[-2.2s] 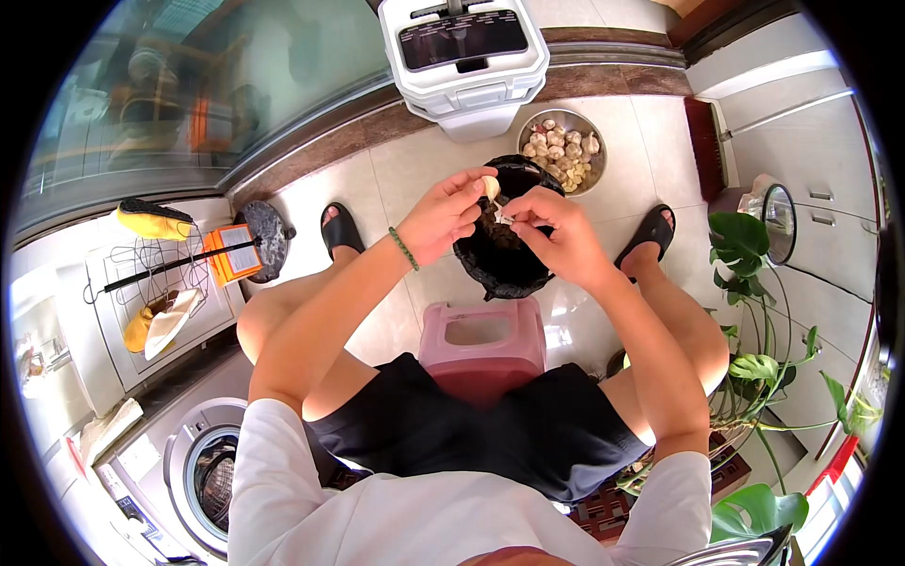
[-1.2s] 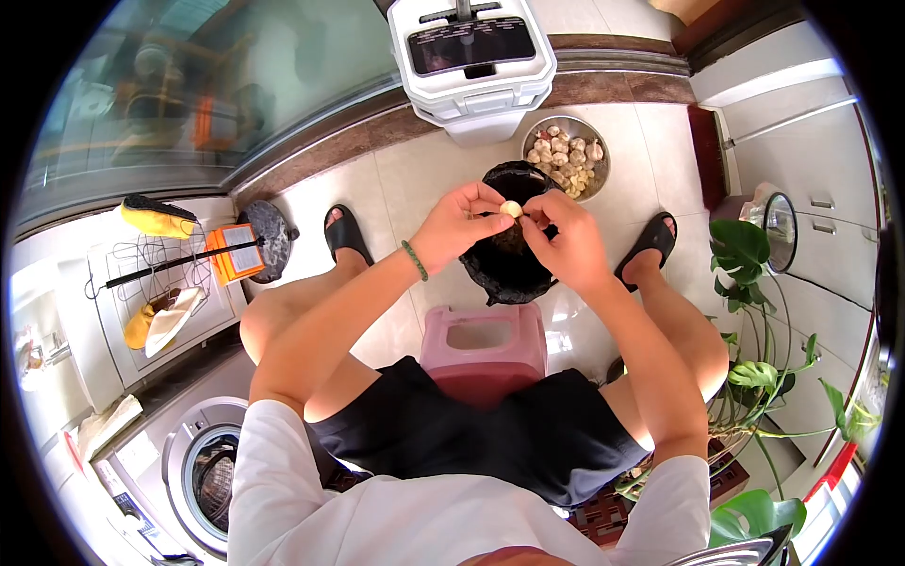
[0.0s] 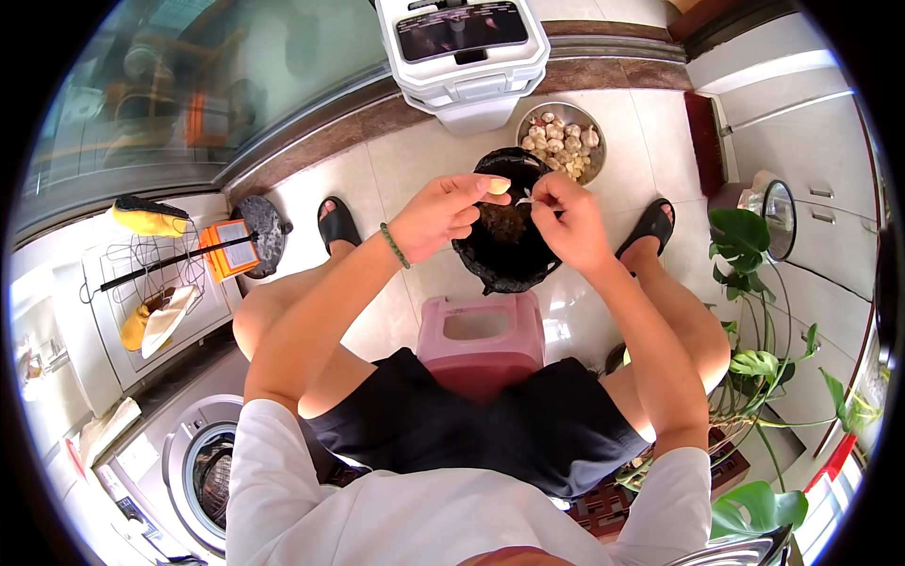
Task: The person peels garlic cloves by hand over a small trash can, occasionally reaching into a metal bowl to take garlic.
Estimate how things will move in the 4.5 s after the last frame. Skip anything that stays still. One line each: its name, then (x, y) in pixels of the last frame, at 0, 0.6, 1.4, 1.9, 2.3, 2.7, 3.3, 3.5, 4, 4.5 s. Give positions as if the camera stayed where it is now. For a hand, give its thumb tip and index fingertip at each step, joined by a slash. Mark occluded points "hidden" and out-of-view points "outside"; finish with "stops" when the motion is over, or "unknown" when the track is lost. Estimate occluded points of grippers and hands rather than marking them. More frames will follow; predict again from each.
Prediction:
plump pale garlic clove: (498, 185) (502, 199) (506, 205) (505, 197) (503, 203) (501, 203) (499, 208) (500, 208) (496, 212) hidden
left hand: (486, 181)/(508, 187) (492, 181)/(500, 207) (502, 220)/(510, 199) (500, 204)/(508, 203) (496, 192)/(497, 218) (497, 189)/(492, 218) (495, 196)/(492, 217) (494, 194)/(492, 215) (494, 189)/(495, 216) (498, 202)/(486, 226)
right hand: (538, 205)/(542, 203) (519, 216)/(519, 195) (520, 210)/(519, 206) (523, 205)/(527, 181) (517, 215)/(515, 181) (516, 215)/(507, 182) (519, 218)/(497, 190) (519, 216)/(496, 191) (513, 215)/(500, 200) (517, 235)/(482, 211)

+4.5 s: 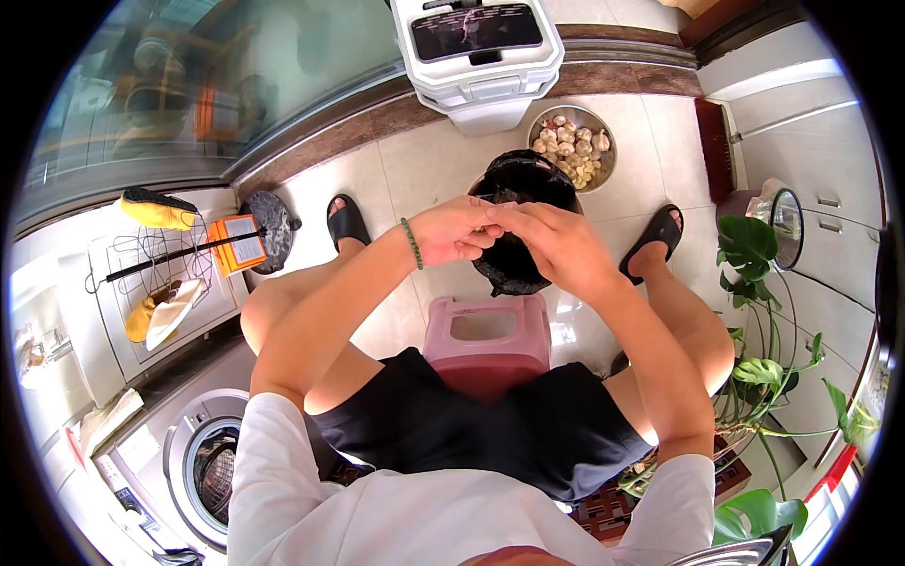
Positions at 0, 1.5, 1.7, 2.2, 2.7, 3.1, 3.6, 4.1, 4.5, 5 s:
plump pale garlic clove: hidden (515, 190) (517, 192) (519, 187) (516, 187) (515, 179) (517, 194) (516, 206) (514, 209) (509, 184)
left hand: (511, 204)/(498, 227) (514, 200)/(524, 190) (513, 207)/(521, 194) (513, 198)/(525, 169) (517, 202)/(526, 173) (514, 194)/(526, 163) (519, 208)/(527, 180) (514, 223)/(515, 204) (513, 222)/(513, 205) (512, 200)/(524, 179)
right hand: (529, 237)/(495, 211) (534, 207)/(537, 189) (540, 202)/(540, 197) (536, 197)/(537, 198) (533, 200)/(535, 201) (542, 200)/(544, 197) (538, 206)/(543, 192) (527, 212)/(531, 180) (523, 215)/(524, 186) (534, 206)/(540, 185)

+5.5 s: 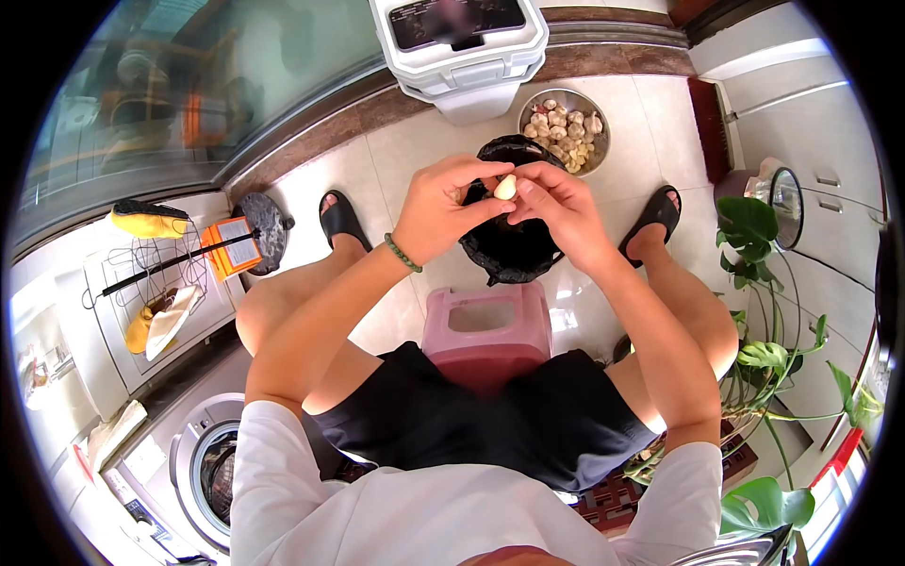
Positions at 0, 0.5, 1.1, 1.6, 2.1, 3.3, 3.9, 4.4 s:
plump pale garlic clove: (505, 187) (506, 190) (508, 180) (505, 185) (501, 186) (499, 179) (499, 192) (493, 168)
left hand: (505, 203)/(512, 167) (500, 203)/(510, 179) (501, 192)/(512, 161) (500, 198)/(508, 168) (496, 198)/(501, 174) (495, 193)/(498, 166) (495, 207)/(498, 185) (489, 179)/(498, 156)
right hand: (524, 180)/(505, 179) (512, 191)/(498, 187) (521, 195)/(531, 160) (517, 196)/(518, 163) (513, 196)/(511, 158) (511, 195)/(524, 159) (514, 205)/(506, 175) (520, 191)/(521, 155)

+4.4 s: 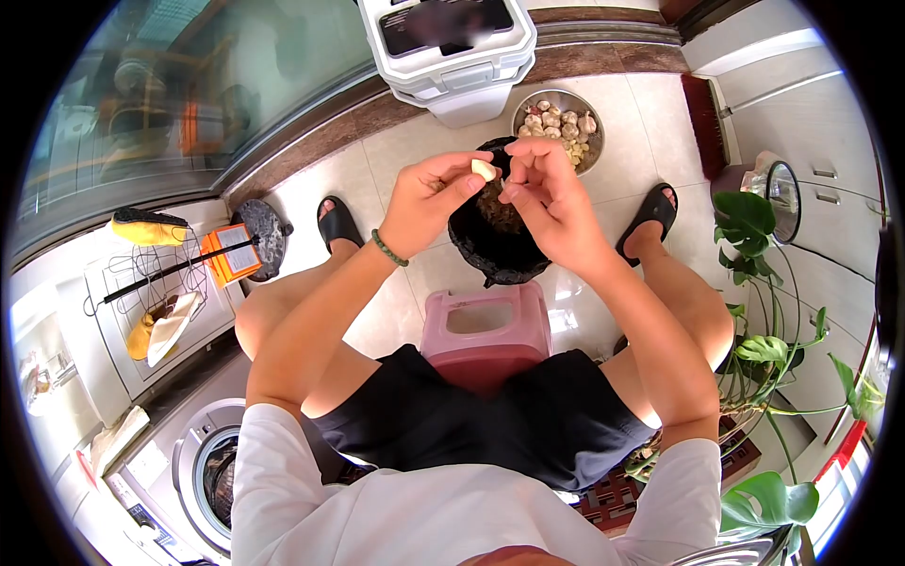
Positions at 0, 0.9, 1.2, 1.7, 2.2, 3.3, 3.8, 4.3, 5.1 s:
plump pale garlic clove: (484, 170) (501, 183) (497, 184) (502, 189) (499, 190) (510, 201) (509, 203) (508, 204) (532, 195)
left hand: (479, 181)/(488, 158) (492, 194)/(511, 175) (489, 190)/(507, 176) (494, 199)/(509, 181) (488, 197)/(495, 185) (495, 205)/(503, 201) (496, 205)/(501, 204) (498, 210)/(497, 209) (484, 187)/(489, 189)
right hand: (510, 192)/(509, 156) (501, 190)/(502, 187) (506, 183)/(502, 186) (516, 186)/(507, 188) (513, 193)/(512, 187) (520, 193)/(513, 189) (519, 193)/(510, 190) (513, 197)/(506, 193) (544, 190)/(537, 193)

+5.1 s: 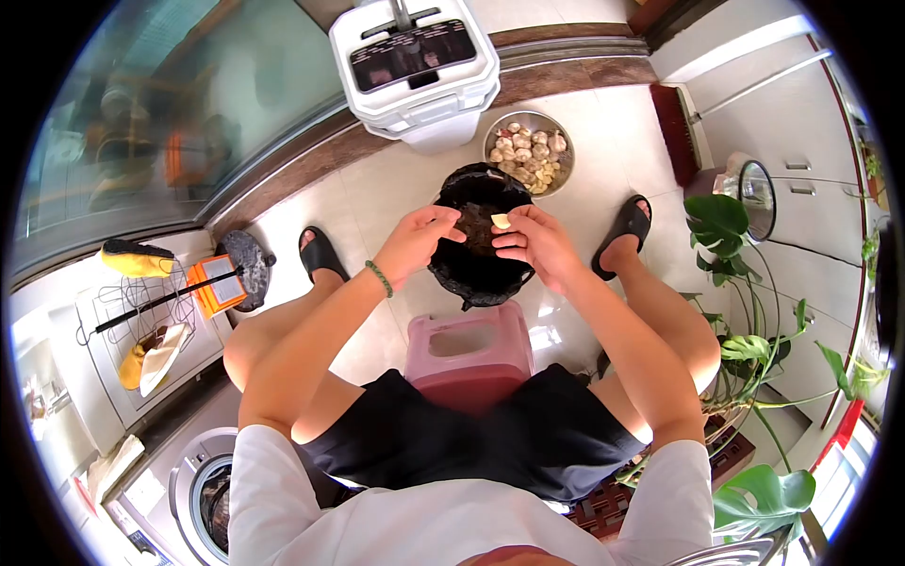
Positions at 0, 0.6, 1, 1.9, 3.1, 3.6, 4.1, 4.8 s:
slender curved garlic clove: hidden (452, 237) (475, 235) (471, 228) (471, 225) (468, 234) (473, 246) (468, 231)
left hand: (453, 217)/(459, 217) (446, 207)/(468, 221) (449, 209)/(486, 219) (465, 229)/(469, 224) (464, 226)/(470, 219) (467, 242)/(471, 228) (470, 256)/(476, 243) (465, 240)/(468, 225)
right hand: (511, 215)/(506, 218) (516, 216)/(512, 212) (486, 248)/(483, 233) (485, 236)/(486, 236) (482, 228)/(481, 225) (484, 241)/(483, 235) (485, 249)/(487, 245) (484, 231)/(482, 234)

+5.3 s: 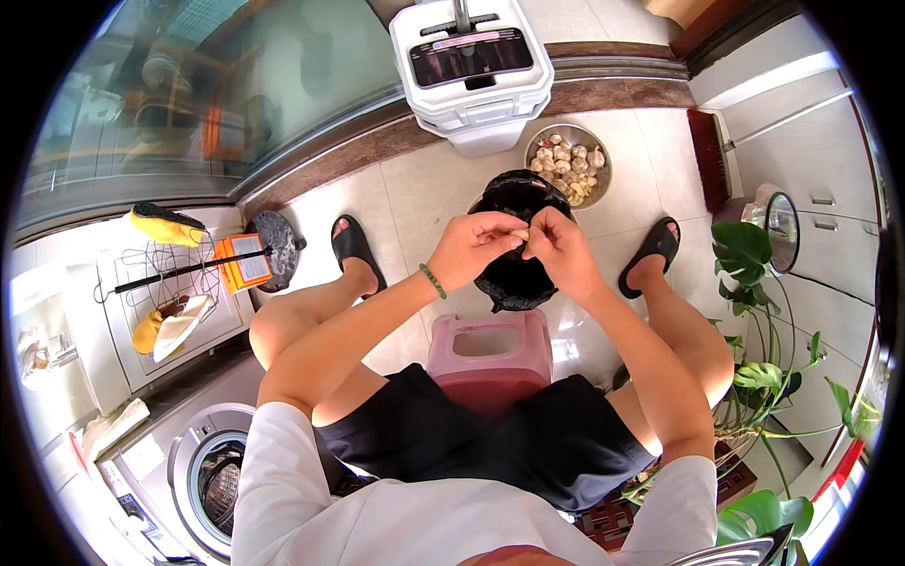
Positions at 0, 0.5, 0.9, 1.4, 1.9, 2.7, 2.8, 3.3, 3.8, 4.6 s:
slender curved garlic clove: (520, 235) (521, 229) (513, 223) (515, 225) (518, 231) (511, 218) (513, 221) (512, 229) (513, 230) (515, 220)
left hand: (514, 243)/(524, 226) (514, 233)/(523, 220) (508, 231)/(510, 212) (509, 234)/(513, 218) (511, 239)/(517, 226) (506, 228)/(511, 210) (508, 232)/(512, 212) (512, 240)/(513, 225) (512, 241)/(513, 227) (506, 225)/(513, 211)

